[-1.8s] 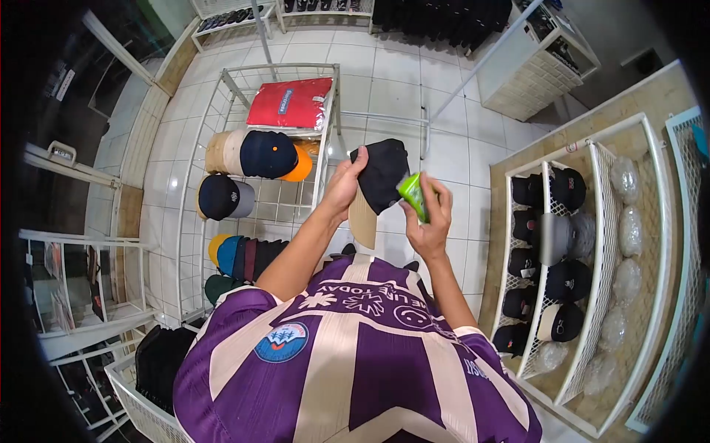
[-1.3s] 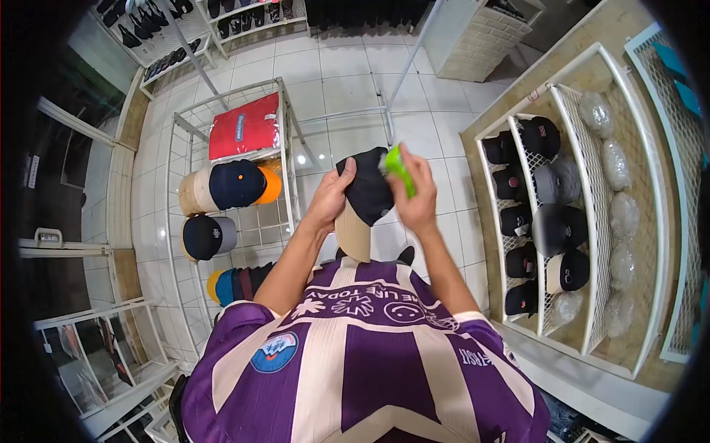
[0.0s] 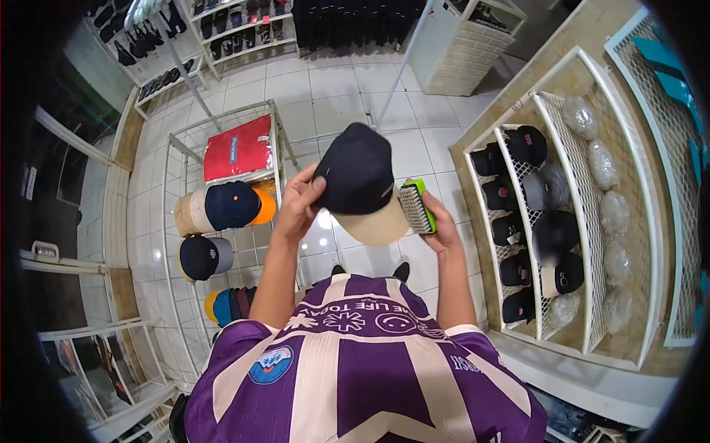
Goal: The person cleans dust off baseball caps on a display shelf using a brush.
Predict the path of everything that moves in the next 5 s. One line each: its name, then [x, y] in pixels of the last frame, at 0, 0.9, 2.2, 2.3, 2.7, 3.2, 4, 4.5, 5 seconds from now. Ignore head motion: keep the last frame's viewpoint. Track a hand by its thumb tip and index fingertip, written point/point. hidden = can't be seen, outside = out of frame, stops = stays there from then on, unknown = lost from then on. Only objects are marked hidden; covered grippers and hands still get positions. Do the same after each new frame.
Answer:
black cap with tan brim: [361, 183] [360, 217] [347, 229] [344, 223] [316, 229] [333, 239] [330, 222] [332, 216] [331, 237]
green cleaning brush: [417, 207] [375, 188] [365, 178] [369, 173] [324, 190] [343, 182] [380, 194] [376, 201] [335, 199]
left hand: [322, 181]/[335, 165] [370, 224]/[371, 209] [350, 239]/[353, 217] [341, 234]/[344, 213] [318, 241]/[321, 221] [333, 253]/[339, 230] [319, 248]/[320, 215] [339, 237]/[331, 216] [347, 252]/[343, 231]
right hand: [431, 190]/[409, 182] [369, 201]/[375, 166] [360, 183]/[360, 159] [359, 180]/[363, 152] [320, 199]/[313, 168] [340, 186]/[338, 161] [376, 191]/[375, 169] [369, 212]/[370, 180] [330, 218]/[323, 189]

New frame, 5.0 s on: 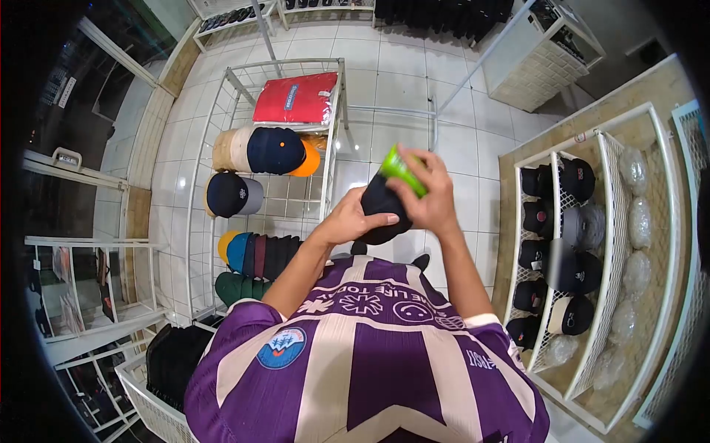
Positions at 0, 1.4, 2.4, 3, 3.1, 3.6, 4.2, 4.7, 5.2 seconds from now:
black cap with tan brim: [383, 208] [390, 193] [388, 181] [382, 185] [375, 174] [382, 192] [395, 173] [418, 171] [397, 194]
green cleaning brush: [402, 171] [423, 154] [444, 181] [419, 179] [397, 184] [441, 158] [448, 170] [484, 168] [424, 140]
left hand: [396, 227]/[396, 206] [387, 220]/[390, 199] [371, 199]/[376, 180] [378, 192]/[382, 184] [377, 184]/[381, 177] [379, 192]/[383, 181] [397, 199]/[397, 191] [370, 178]/[366, 153] [393, 185]/[393, 175]
right hand: [390, 188]/[393, 157] [411, 159]/[421, 129] [432, 190]/[448, 156] [407, 189]/[419, 160] [388, 202]/[395, 168] [426, 164]/[439, 138] [441, 151]/[449, 151] [456, 176]/[484, 139] [416, 145]/[444, 116]

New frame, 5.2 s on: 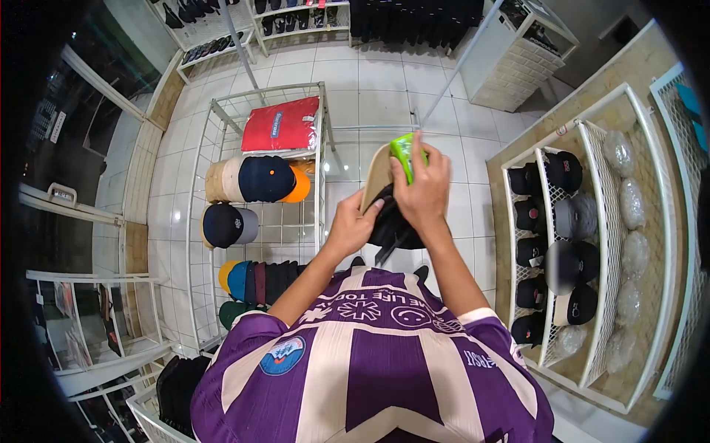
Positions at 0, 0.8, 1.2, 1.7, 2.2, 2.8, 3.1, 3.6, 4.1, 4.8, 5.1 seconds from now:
black cap with tan brim: [386, 210] [411, 190] [390, 218] [416, 211] [386, 203] [381, 205] [380, 205] [381, 217] [383, 193] [396, 169] [391, 204]
green cleaning brush: [405, 156] [373, 183] [396, 164] [389, 165] [408, 164] [408, 160] [398, 169] [394, 161] [442, 152] [456, 158] [431, 161]
left hand: [381, 202]/[380, 193] [372, 204]/[375, 190] [374, 211]/[377, 192] [376, 204]/[380, 179] [371, 196]/[368, 186] [365, 191]/[367, 193] [365, 189]/[366, 191] [373, 199]/[373, 197] [350, 187]/[353, 186] [345, 189]/[356, 184] [373, 190]/[353, 171]
right hand: [398, 162]/[422, 131] [372, 184]/[386, 152] [392, 167]/[409, 139] [383, 167]/[400, 144] [401, 166]/[420, 141] [400, 166]/[414, 139] [391, 180]/[398, 151] [385, 180]/[390, 149] [435, 159]/[449, 136] [434, 167]/[445, 144] [419, 183]/[416, 157]

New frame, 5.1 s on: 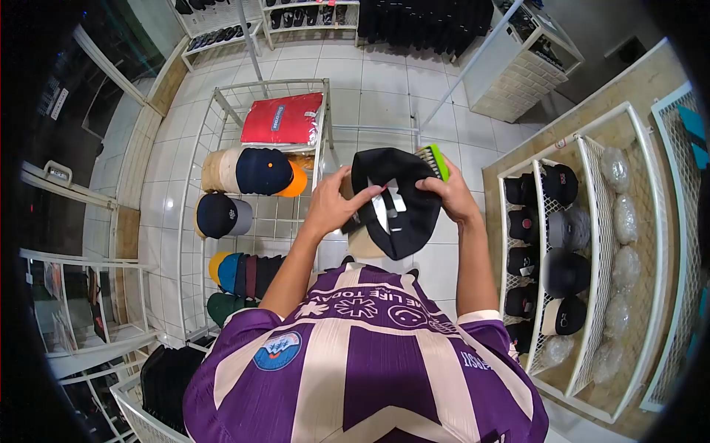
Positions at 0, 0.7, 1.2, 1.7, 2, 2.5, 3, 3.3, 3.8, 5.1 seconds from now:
black cap with tan brim: [392, 203] [389, 212] [393, 219] [389, 199] [386, 195] [356, 172] [375, 179] [412, 226] [444, 242] [463, 237]
green cleaning brush: [434, 163] [422, 163] [405, 175] [435, 164] [434, 165] [441, 154] [397, 170] [423, 203] [438, 192] [475, 193]
left hand: [375, 188]/[356, 168] [371, 196]/[360, 203] [373, 200]/[366, 200] [360, 189]/[353, 191] [356, 189]/[350, 192] [321, 175]/[318, 192] [381, 210]/[343, 187] [399, 223]/[387, 198] [439, 257]/[422, 221] [458, 255]/[450, 221]
right hand: [420, 184]/[419, 158] [409, 165]/[438, 147] [396, 170]/[426, 164] [426, 158]/[456, 156] [423, 157]/[454, 156] [435, 149]/[450, 139] [389, 168]/[397, 154] [421, 212]/[414, 183] [428, 210]/[434, 177] [471, 198]/[476, 174]

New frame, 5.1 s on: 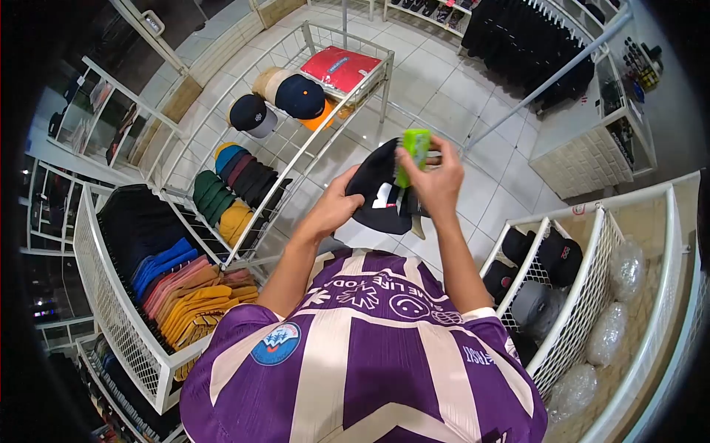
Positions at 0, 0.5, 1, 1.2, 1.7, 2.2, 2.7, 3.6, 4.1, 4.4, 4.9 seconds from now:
black cap with tan brim: [380, 194] [401, 181] [416, 167] [424, 180] [418, 158] [416, 194] [438, 190] [388, 139] [445, 189] [515, 254] [533, 305]
green cleaning brush: [413, 155] [457, 146] [473, 193] [472, 192] [482, 157] [437, 143] [420, 143] [428, 125] [553, 221] [646, 354] [646, 375]
left hand: [363, 204]/[377, 171] [369, 198]/[384, 168] [378, 181]/[383, 154] [389, 181]/[391, 149] [391, 160]/[392, 149] [405, 179]/[411, 160] [400, 175]/[407, 155] [383, 119]/[383, 124] [447, 152]/[444, 158] [534, 208]/[532, 217] [530, 275]/[537, 278]
right hand: [401, 152]/[427, 141] [444, 145]/[470, 144] [482, 183]/[474, 161] [477, 181]/[469, 174] [476, 155]/[492, 131] [427, 146]/[451, 124] [410, 143]/[438, 128] [414, 123]/[435, 106] [552, 206]/[574, 209] [650, 345]/[666, 354] [651, 374]/[658, 386]

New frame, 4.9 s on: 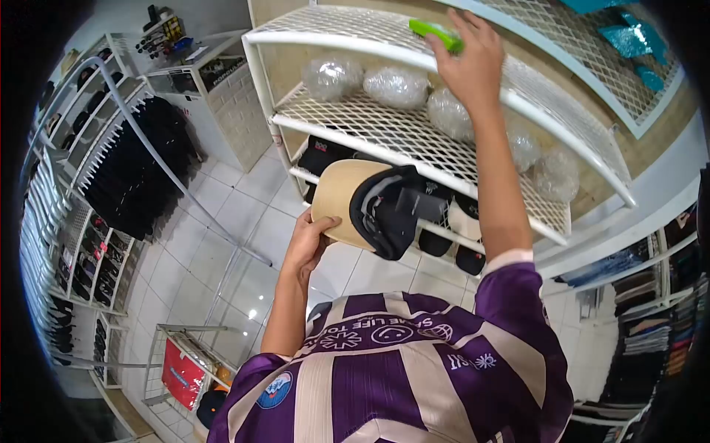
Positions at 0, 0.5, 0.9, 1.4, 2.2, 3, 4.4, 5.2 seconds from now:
black cap with tan brim: [366, 206] [351, 250] [373, 301] [425, 310] [476, 283] [487, 288] [512, 261] [506, 235]
crumpled clear plastic stuffing: [504, 227] [504, 227] [504, 227] [504, 227] [512, 222] [499, 269] hidden hidden
left hand: [336, 219]/[339, 205] [333, 259]/[339, 254] [336, 312]/[341, 308] [389, 326]/[389, 320] [457, 298]/[452, 302] [471, 306]/[468, 304] [491, 272]/[488, 266] [491, 273]/[477, 261]
right hand: [434, 37]/[449, 19] [364, 265]/[370, 255] [428, 300]/[443, 290] [460, 290]/[470, 292] [497, 233]/[513, 219] [481, 284]/[504, 273] [514, 290]/[509, 286] [509, 257]/[507, 258]

